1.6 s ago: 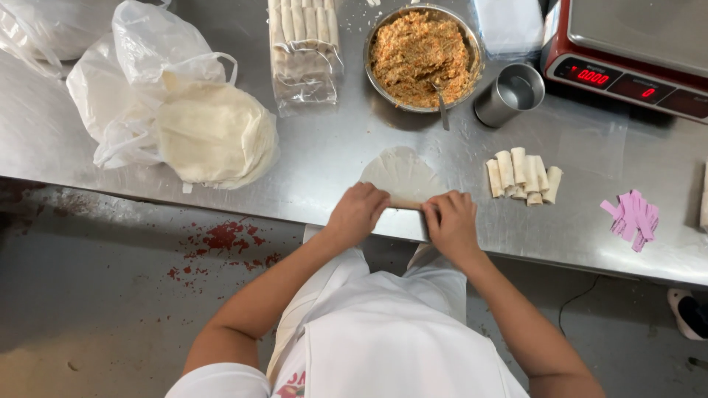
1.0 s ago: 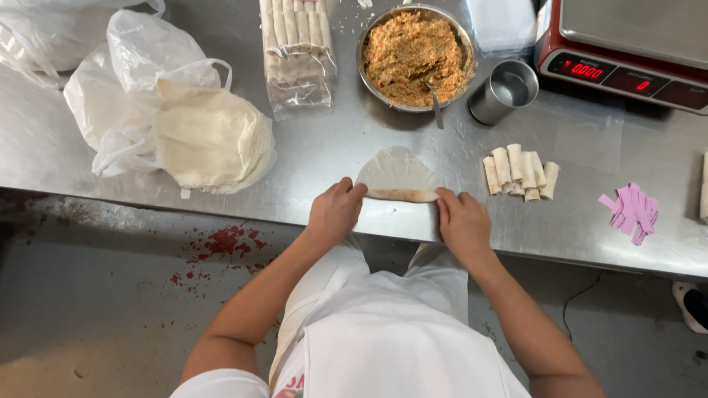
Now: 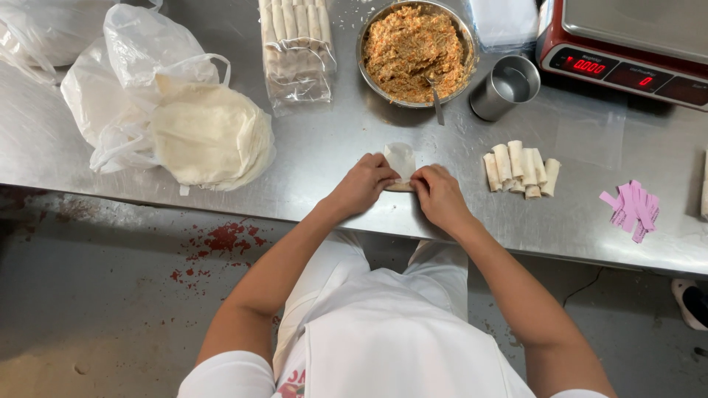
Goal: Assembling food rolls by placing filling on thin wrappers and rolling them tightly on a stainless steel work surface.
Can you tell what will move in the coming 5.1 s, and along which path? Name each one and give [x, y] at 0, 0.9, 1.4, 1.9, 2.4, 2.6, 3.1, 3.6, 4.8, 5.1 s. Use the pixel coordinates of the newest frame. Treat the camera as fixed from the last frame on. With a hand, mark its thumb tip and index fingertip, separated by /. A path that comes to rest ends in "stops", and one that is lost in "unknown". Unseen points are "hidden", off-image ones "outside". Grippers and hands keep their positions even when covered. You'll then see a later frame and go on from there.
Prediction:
spring roll wrapper with filling: [399, 172] [399, 159] [401, 147] [401, 218] [400, 207] [395, 200] [480, 172] [549, 156] stops
spring roll wrapper with filling: [211, 133] [211, 133] [211, 133] [211, 133] [211, 133] [211, 133] [211, 133] [207, 126] [155, 145] [161, 146]
left hand: [394, 180]/[396, 177] [390, 165]/[391, 158] [393, 155]/[393, 150] [391, 228]/[389, 219] [385, 220]/[393, 203] [400, 208]/[394, 190] [375, 213]/[373, 200] [248, 147]/[236, 142] [16, 152]/[9, 142] [189, 116]/[147, 130]
right hand: [412, 182]/[414, 181] [405, 167]/[411, 164] [410, 156]/[408, 145] [412, 226]/[410, 216] [399, 231]/[416, 198] [389, 221]/[400, 182] [478, 180]/[489, 167] [548, 158]/[561, 155] [414, 211]/[408, 212] [414, 211]/[408, 212]

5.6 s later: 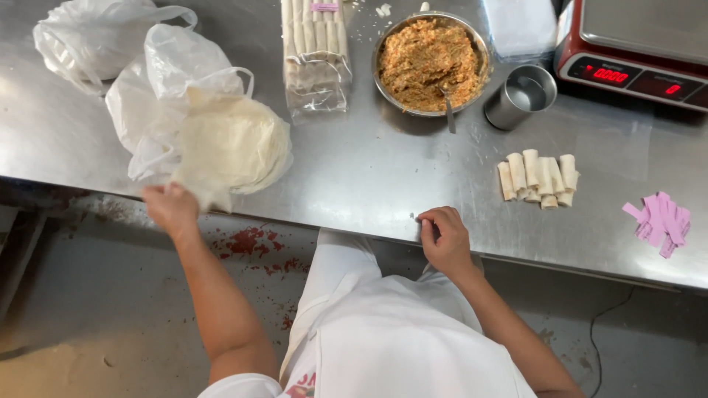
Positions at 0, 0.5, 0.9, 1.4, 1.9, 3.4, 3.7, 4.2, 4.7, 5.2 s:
spring roll wrapper with filling: [204, 177] [332, 211] [406, 229] [404, 193] [401, 201] [405, 202] [402, 201] [401, 202] [406, 190] [401, 191]
metal fork: [449, 111] [449, 111] [449, 111] [449, 111] [449, 111] [464, 99] [445, 196] [443, 168] [441, 104] [441, 104]
left hand: [174, 186]/[165, 190] [311, 209]/[312, 192] [391, 227]/[405, 210] [406, 235]/[413, 230] [405, 218]/[386, 184] [390, 247]/[401, 212] [393, 239]/[389, 236] [391, 240]/[386, 236] [399, 196]/[391, 192] [396, 220]/[397, 213]
right hand: [424, 219]/[419, 220] [386, 228]/[391, 190] [427, 220]/[431, 219] [497, 124]/[509, 102] [420, 175]/[419, 155] [511, 90]/[489, 95] [470, 176]/[461, 184] [475, 166]/[459, 165] [469, 118]/[468, 102] [411, 224]/[410, 213]

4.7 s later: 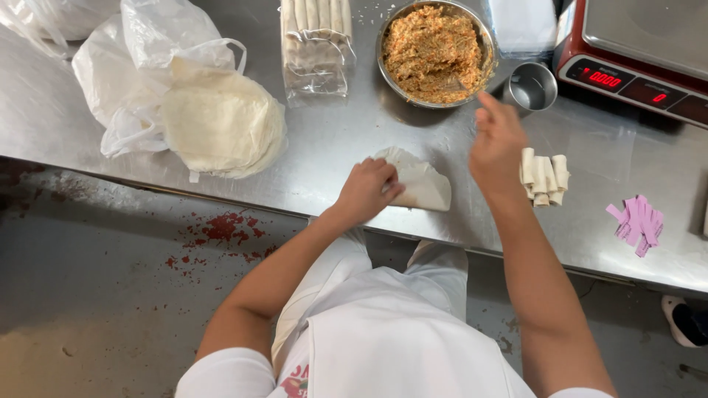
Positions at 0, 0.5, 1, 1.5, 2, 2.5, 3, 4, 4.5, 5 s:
spring roll wrapper with filling: [412, 182] [404, 183] [406, 180] [404, 179] [405, 173] [407, 175] [406, 169] [411, 149] [408, 198] [415, 192]
left hand: [400, 188]/[392, 183] [395, 212]/[396, 205] [378, 207]/[378, 196] [367, 195]/[372, 190] [394, 201]/[399, 195] [402, 179]/[401, 178] [399, 173]/[399, 171] [404, 157]/[400, 151] [401, 204]/[397, 188] [423, 199]/[415, 183]
right hand: [482, 112]/[481, 95] [411, 217]/[410, 206] [431, 216]/[430, 199] [442, 198]/[442, 193] [403, 206]/[401, 197] [420, 181]/[422, 182] [415, 177]/[415, 174] [412, 157]/[416, 146] [421, 194]/[424, 194] [403, 208]/[408, 180]

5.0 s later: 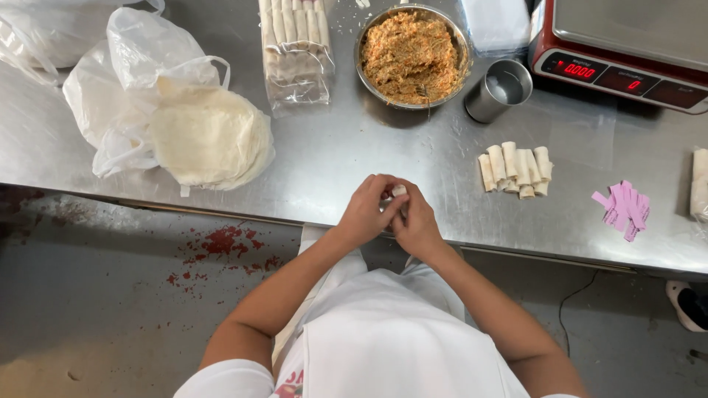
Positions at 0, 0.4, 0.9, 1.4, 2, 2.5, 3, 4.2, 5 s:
spring roll wrapper with filling: [398, 191] [517, 151] [538, 158] stops
spring roll wrapper with filling: [210, 135] [210, 135] [210, 135] [213, 131] [210, 132] [196, 120] [113, 68] [356, 182] [388, 219]
left hand: [408, 198]/[399, 183] [392, 214]/[390, 196] [242, 138]/[224, 127] [237, 143]/[239, 145] [238, 163]/[237, 163] [155, 122]/[160, 124] outside/[0, 22] [330, 163]/[330, 160] [387, 195]/[385, 194]
right hand: [390, 207]/[393, 181] [510, 159]/[525, 150] [535, 159]/[551, 149] [422, 176]/[421, 165] [294, 195]/[286, 183] [258, 194]/[241, 173] [257, 197]/[243, 173] [398, 168]/[393, 170] [414, 183]/[410, 198]

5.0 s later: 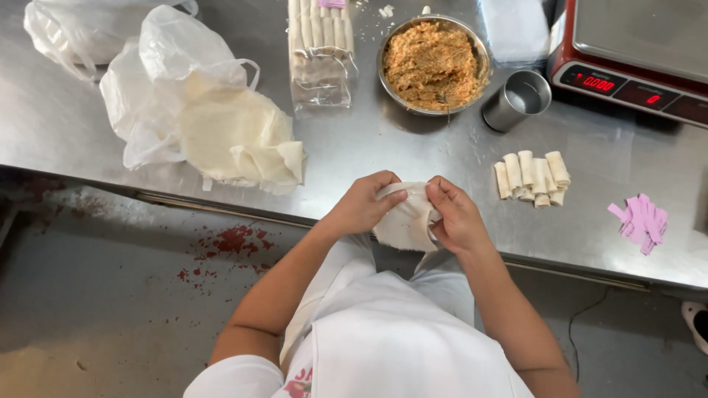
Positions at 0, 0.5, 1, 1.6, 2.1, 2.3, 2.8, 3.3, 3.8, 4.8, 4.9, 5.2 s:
spring roll wrapper with filling: [406, 218] [412, 202] [412, 204] [404, 195] [396, 222] [426, 188] [404, 196] [399, 193] [403, 195] stops
metal fork: [445, 104] [445, 104] [445, 104] [445, 104] [445, 104] [445, 104] [445, 104] [445, 104] [445, 104] [472, 105] [471, 128] [456, 204]
left hand: [406, 194]/[403, 194] [398, 187]/[395, 191] [389, 187]/[394, 199] [392, 189]/[384, 169] [397, 196]/[395, 192] [404, 158]/[404, 154] [380, 220]/[388, 218] [415, 222]/[393, 184] [418, 231]/[389, 186] [397, 237]/[401, 225] [399, 234]/[398, 233] [398, 234]/[398, 235]
right hand: [433, 183]/[427, 199] [429, 220]/[429, 217] [453, 199]/[451, 205] [473, 174]/[483, 166] [445, 217]/[434, 213] [479, 183]/[473, 178] [468, 173]/[471, 160] [414, 183]/[411, 162] [404, 154]/[406, 141] [502, 100]/[483, 107] [504, 115]/[485, 128] [485, 195]/[473, 199]

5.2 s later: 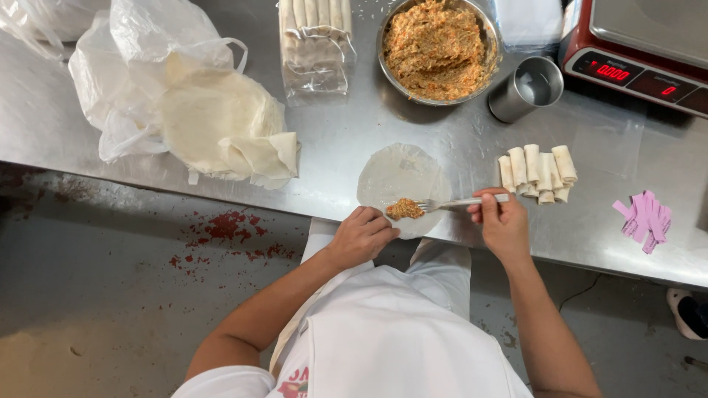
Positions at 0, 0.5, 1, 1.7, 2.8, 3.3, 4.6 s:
spring roll wrapper with filling: [404, 190] [403, 188] [407, 177] [403, 176] [404, 173] [405, 165] [410, 146]
metal fork: [457, 202] [440, 198] [447, 83] stops
left hand: [396, 233]/[396, 234] [394, 230]/[392, 231] [400, 177]/[400, 171] [372, 191]/[372, 184] [395, 198]/[398, 186] [392, 181]/[395, 181] [400, 152]/[401, 142]
right hand: [488, 193]/[475, 197] [474, 199]/[463, 199] [428, 161]/[438, 150] [436, 202]/[431, 192] [412, 201]/[415, 191] [413, 185]/[415, 185] [416, 152]/[417, 145]

